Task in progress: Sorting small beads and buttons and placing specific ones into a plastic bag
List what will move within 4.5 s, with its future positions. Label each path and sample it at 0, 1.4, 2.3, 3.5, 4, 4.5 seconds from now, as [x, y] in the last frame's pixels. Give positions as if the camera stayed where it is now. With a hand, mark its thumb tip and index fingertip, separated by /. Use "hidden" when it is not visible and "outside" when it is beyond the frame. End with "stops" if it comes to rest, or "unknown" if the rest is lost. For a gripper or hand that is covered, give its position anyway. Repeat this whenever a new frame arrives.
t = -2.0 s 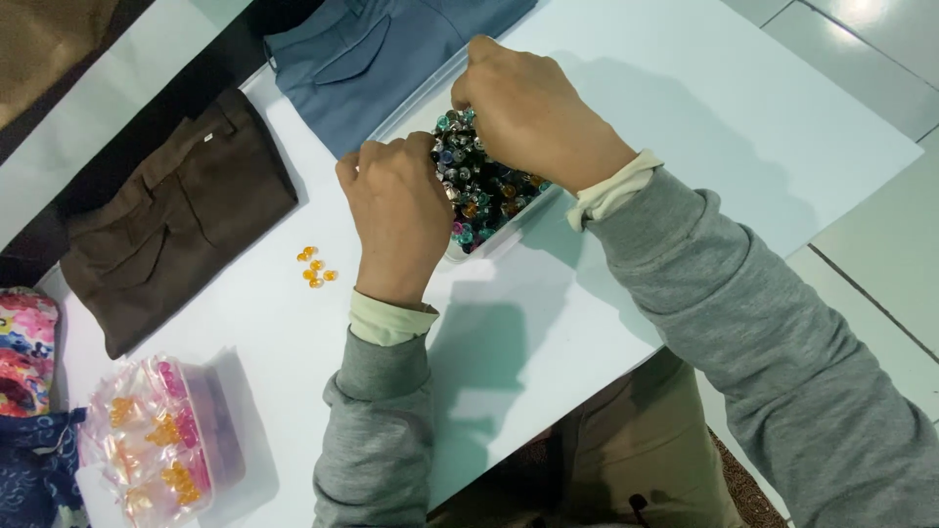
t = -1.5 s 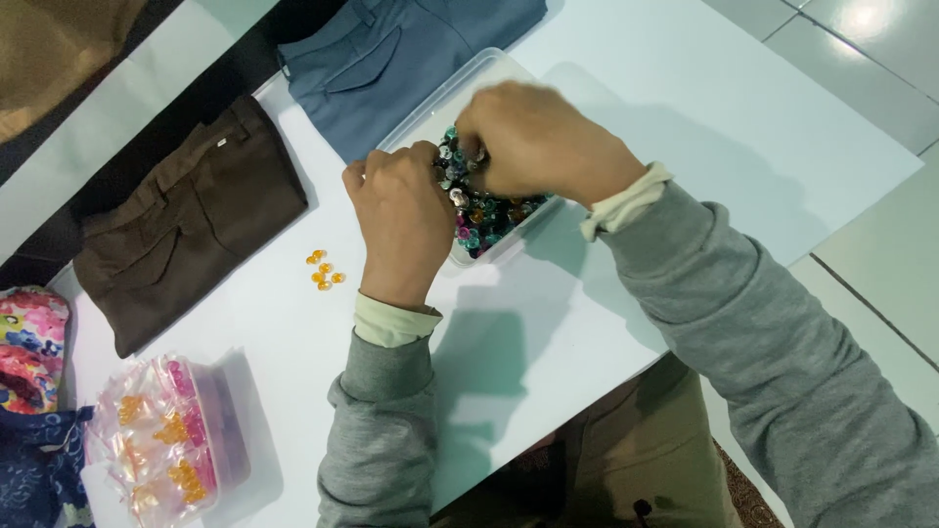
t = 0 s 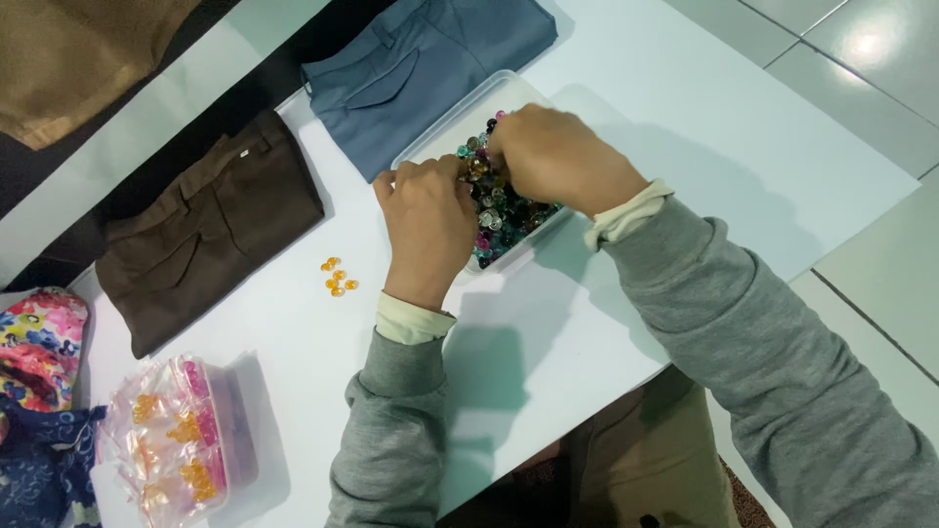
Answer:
left hand: [458, 196]/[459, 185] [452, 177]/[446, 151] [469, 160]/[468, 148] [462, 182]/[463, 174] [449, 145]/[447, 136] [397, 252]/[392, 247]
right hand: [522, 166]/[514, 176] [511, 152]/[505, 159] [490, 120]/[509, 153] [508, 145]/[506, 156] [473, 145]/[456, 142] [376, 181]/[363, 178]

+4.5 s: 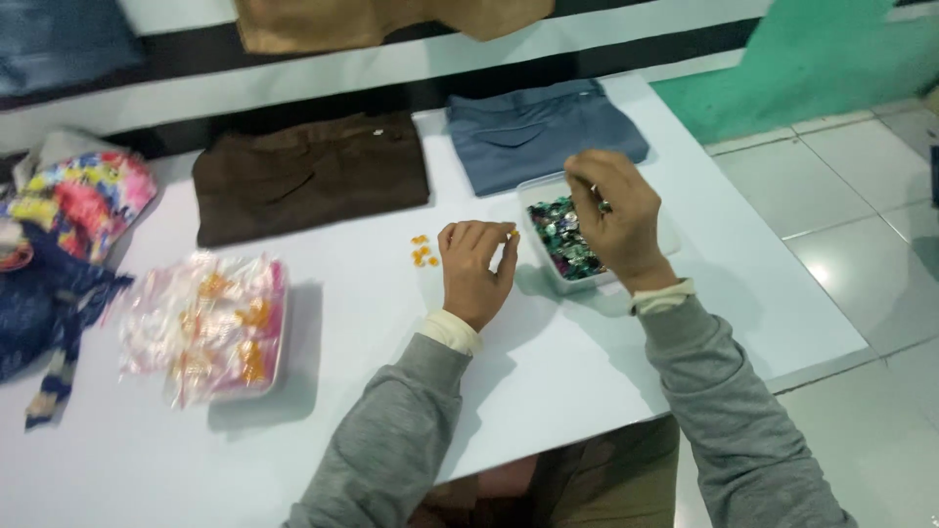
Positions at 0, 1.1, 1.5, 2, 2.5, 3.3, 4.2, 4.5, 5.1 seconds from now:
small clear zip bag: hidden hidden hidden hidden hidden hidden hidden [112, 320] [135, 249]
left hand: [515, 236]/[517, 230] [421, 287]/[418, 280] [408, 287]/[407, 259] [411, 282]/[410, 255] [407, 271]/[397, 242] [422, 425]/[415, 400] [157, 340]/[153, 327] [123, 345]/[108, 328] [120, 270]/[134, 247]
right hand: [569, 173]/[565, 167] [430, 282]/[425, 273] [448, 269]/[433, 255] [450, 266]/[427, 249] [451, 262]/[437, 226] [421, 394]/[408, 387] [198, 322]/[182, 307] [147, 320]/[143, 324] [177, 242]/[155, 235]

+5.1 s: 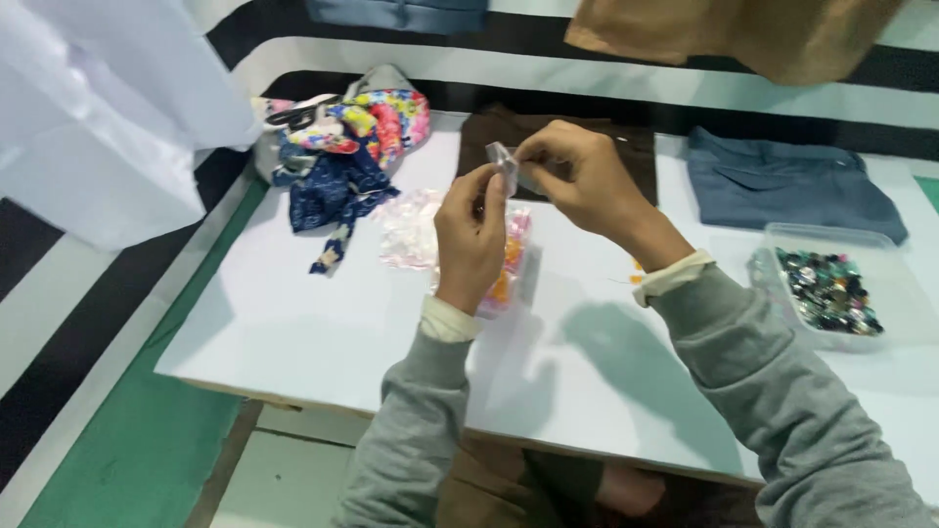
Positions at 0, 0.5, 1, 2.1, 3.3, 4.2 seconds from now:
small clear zip bag: [502, 166] [663, 176] [675, 179] [650, 180] [635, 190] [645, 201]
left hand: [497, 177]/[501, 165] [657, 185]/[656, 173] [644, 197]/[645, 202] [646, 209]/[649, 212] [637, 204]/[636, 212] [648, 226]/[657, 195]
right hand: [524, 171]/[517, 161] [679, 183]/[677, 177] [666, 198]/[671, 188] [656, 200]/[656, 195] stops

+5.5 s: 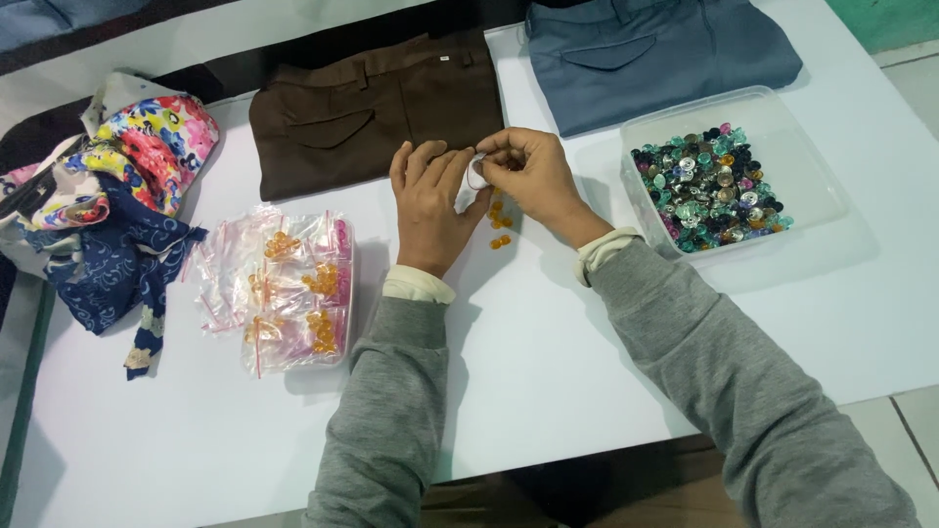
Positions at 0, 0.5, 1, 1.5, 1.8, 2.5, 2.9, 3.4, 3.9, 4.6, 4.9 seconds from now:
small clear zip bag: [471, 179] [465, 174] [459, 175] [457, 173] [463, 177] [438, 162] [449, 166] [451, 168] [469, 172] [457, 168] [458, 168]
pair of amber buttons: hidden [493, 190] [490, 190] [481, 148] [468, 150] hidden hidden hidden [457, 198] [442, 195] [448, 195]
pair of amber buttons: [496, 208] [496, 208] [496, 208] [496, 208] [496, 208] [496, 208] [496, 206] [487, 180] [477, 132] hidden hidden
pair of amber buttons: [500, 221] [500, 221] [500, 221] [500, 221] [500, 221] [500, 221] [500, 221] [500, 221] [500, 221] [495, 220] [500, 202]
left hand: [485, 188]/[473, 153] [478, 182]/[459, 143] [477, 179]/[452, 143] [477, 180]/[448, 144] [486, 182]/[458, 146] [463, 163]/[427, 131] [472, 169]/[438, 136] [473, 169]/[440, 137] [492, 173]/[462, 137] [480, 169]/[446, 134] [482, 171]/[448, 135]
right hand: [482, 165]/[475, 150] [493, 152]/[483, 144] [496, 194]/[486, 185] [485, 152]/[481, 143] [471, 150]/[466, 139] [486, 175]/[486, 172] [482, 217]/[495, 195] [490, 178]/[488, 173] [478, 127]/[475, 130] [495, 219]/[502, 203] [512, 200]/[503, 195]

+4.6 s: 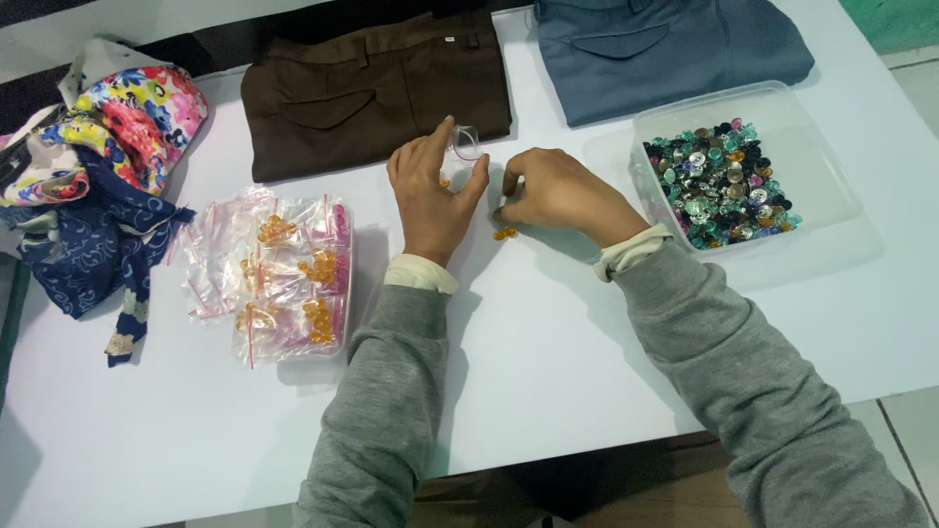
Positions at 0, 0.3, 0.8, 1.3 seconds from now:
pair of amber buttons: [502, 211] [507, 193] [481, 130] [454, 189]
left hand: [485, 158]/[451, 119] [486, 160]/[452, 121] [502, 168]/[474, 123] [452, 134]/[423, 120]
right hand: [499, 210]/[506, 194] [516, 190]/[506, 185] [484, 135]/[483, 124] [484, 209]/[513, 194]

